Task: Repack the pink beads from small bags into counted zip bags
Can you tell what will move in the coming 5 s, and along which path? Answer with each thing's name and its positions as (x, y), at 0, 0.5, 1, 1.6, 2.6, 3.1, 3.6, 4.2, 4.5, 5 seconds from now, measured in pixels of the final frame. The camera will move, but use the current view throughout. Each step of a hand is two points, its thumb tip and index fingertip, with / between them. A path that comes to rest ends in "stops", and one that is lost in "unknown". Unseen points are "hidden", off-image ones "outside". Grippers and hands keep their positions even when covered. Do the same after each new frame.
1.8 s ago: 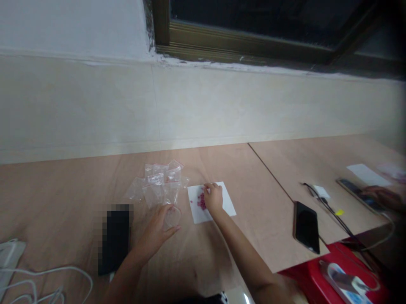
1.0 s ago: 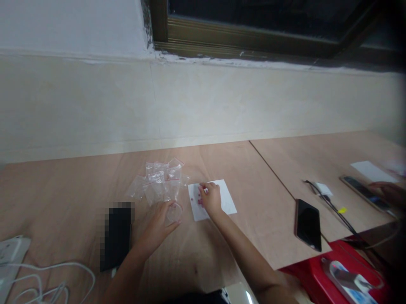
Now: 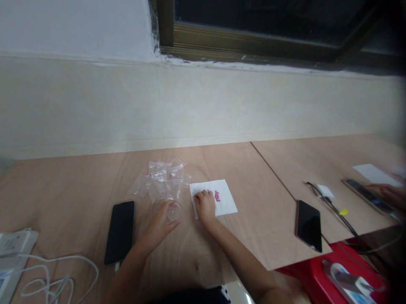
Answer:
small clear zip bag: (174, 212) (178, 210) (182, 208) (180, 208) (181, 211) (180, 207) (180, 208) (180, 226) (178, 234) (187, 231)
left hand: (178, 220)/(177, 204) (182, 217)/(181, 201) (186, 215)/(185, 201) (183, 215)/(182, 200) (186, 217)/(185, 203) (183, 215)/(182, 200) (185, 213)/(181, 199) (175, 215)/(177, 216) (176, 222)/(177, 226) (181, 221)/(180, 228)
right hand: (198, 197)/(193, 199) (213, 187)/(214, 185) (194, 201)/(192, 202) (219, 193)/(218, 194) (190, 206)/(187, 207) (219, 191)/(216, 193) (186, 207)/(185, 201) (193, 212)/(194, 217) (185, 221)/(186, 222) (187, 219)/(190, 222)

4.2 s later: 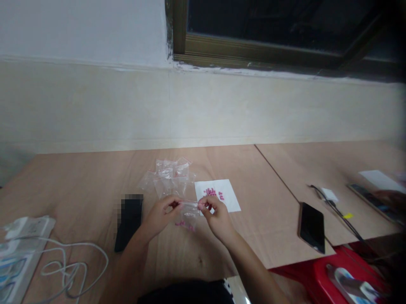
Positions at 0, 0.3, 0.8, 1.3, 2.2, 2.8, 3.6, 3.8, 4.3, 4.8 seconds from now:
small clear zip bag: (187, 216) (186, 221) (194, 219) (195, 222) (236, 199) (254, 189) stops
small clear zip bag: hidden hidden hidden hidden (177, 188) (184, 207) (183, 216) (185, 211) (186, 202) (193, 200)
left hand: (182, 206)/(184, 208) (183, 212)/(184, 215) (188, 211)/(187, 218) (185, 214)/(185, 222) (179, 184)/(179, 184) (185, 212)/(182, 217) (181, 220)/(183, 212) (181, 213)/(187, 205) (185, 209)/(186, 195) (192, 207)/(192, 193)
right hand: (199, 204)/(200, 209) (192, 211)/(192, 212) (194, 209)/(196, 212) (201, 209)/(205, 216) unknown

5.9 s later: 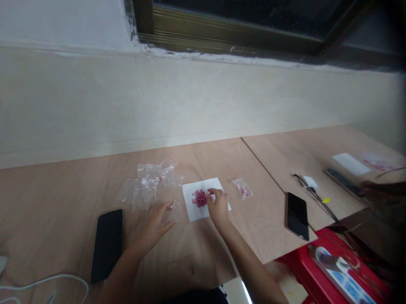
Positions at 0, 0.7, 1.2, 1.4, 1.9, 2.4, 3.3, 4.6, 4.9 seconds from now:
small clear zip bag: (173, 212) (181, 213) (176, 213) (178, 211) (175, 212) (183, 212) (177, 211) (176, 216) (177, 233)
left hand: (173, 221)/(174, 204) (180, 220)/(181, 204) (176, 220)/(176, 204) (179, 219)/(179, 204) (176, 219)/(177, 204) (182, 220)/(183, 204) (177, 219)/(178, 203) (178, 222)/(174, 206) (174, 231)/(172, 219)
right hand: (204, 192)/(204, 191) (190, 205)/(187, 206) (211, 192)/(213, 185) (202, 196)/(202, 195) (211, 194)/(212, 189) (194, 204)/(191, 204) (216, 196)/(213, 196) (184, 220)/(186, 210) (188, 223)/(188, 226)

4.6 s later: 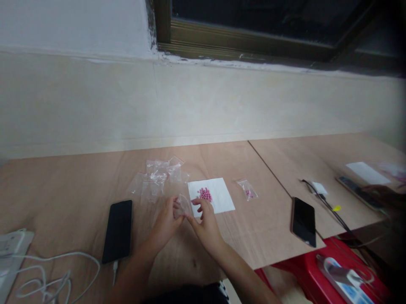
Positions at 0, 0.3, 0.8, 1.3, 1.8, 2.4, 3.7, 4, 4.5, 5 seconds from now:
small clear zip bag: (182, 208) (183, 222) (180, 229) (188, 221) (184, 224) (188, 228) hidden (235, 193) stops
small clear zip bag: hidden hidden hidden hidden hidden hidden (169, 170) (171, 171) (181, 217) (182, 223)
left hand: (184, 214)/(180, 199) (180, 219)/(178, 210) (183, 219)/(181, 226) (176, 217)/(178, 223) (178, 217)/(176, 225) (187, 221)/(185, 230) (168, 170)/(172, 169) (169, 171)/(170, 174) (182, 220)/(182, 219) (178, 224)/(175, 230)
right hand: (189, 211)/(191, 202) (193, 213)/(193, 216) (187, 219)/(188, 220) (199, 213)/(199, 214) (191, 217)/(191, 219) (188, 216)/(191, 221) unknown

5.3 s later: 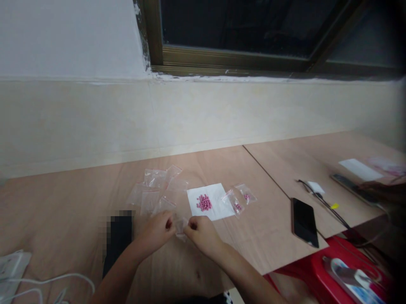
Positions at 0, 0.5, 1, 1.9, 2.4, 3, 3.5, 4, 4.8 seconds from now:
small clear zip bag: (180, 227) (188, 224) (179, 212) (183, 208) stops
left hand: (173, 227)/(174, 226) (186, 239)/(189, 213) (181, 219)/(182, 202) (184, 215)/(185, 201) (185, 215)/(186, 201) stops
right hand: (188, 229)/(189, 237) (195, 221)/(196, 232) (208, 192)/(207, 195) (206, 192)/(202, 195) (207, 193)/(206, 195) (203, 193)/(201, 193) (205, 194)/(202, 197) (200, 197)/(197, 197) (203, 198)/(201, 199)

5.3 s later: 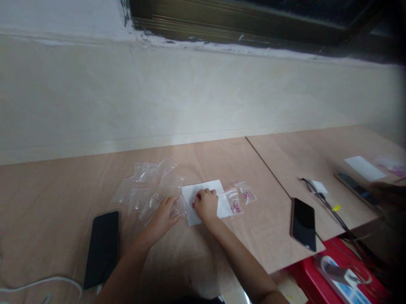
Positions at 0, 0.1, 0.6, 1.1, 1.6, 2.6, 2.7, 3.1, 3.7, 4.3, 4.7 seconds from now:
small clear zip bag: (178, 207) (177, 207) (180, 208) (167, 203) (153, 214) (169, 242) (166, 242) (171, 248) (175, 248) (177, 244) (178, 237)
left hand: (179, 215)/(182, 200) (179, 214)/(182, 200) (182, 214)/(184, 201) (172, 209)/(171, 196) (158, 221)/(157, 205) (161, 234)/(161, 235) (159, 233)/(160, 235) (159, 241)/(159, 245) (174, 244)/(172, 252) (165, 242)/(166, 245) (163, 236)/(164, 240)
right hand: (200, 197)/(197, 197) (199, 196)/(196, 197) (188, 201)/(187, 203) (196, 200)/(191, 199) (177, 209)/(172, 210) (182, 227)/(181, 227) (181, 227)/(181, 226) (185, 229)/(185, 233) (176, 240)/(177, 239) (184, 235)/(189, 236) (188, 230)/(189, 228)

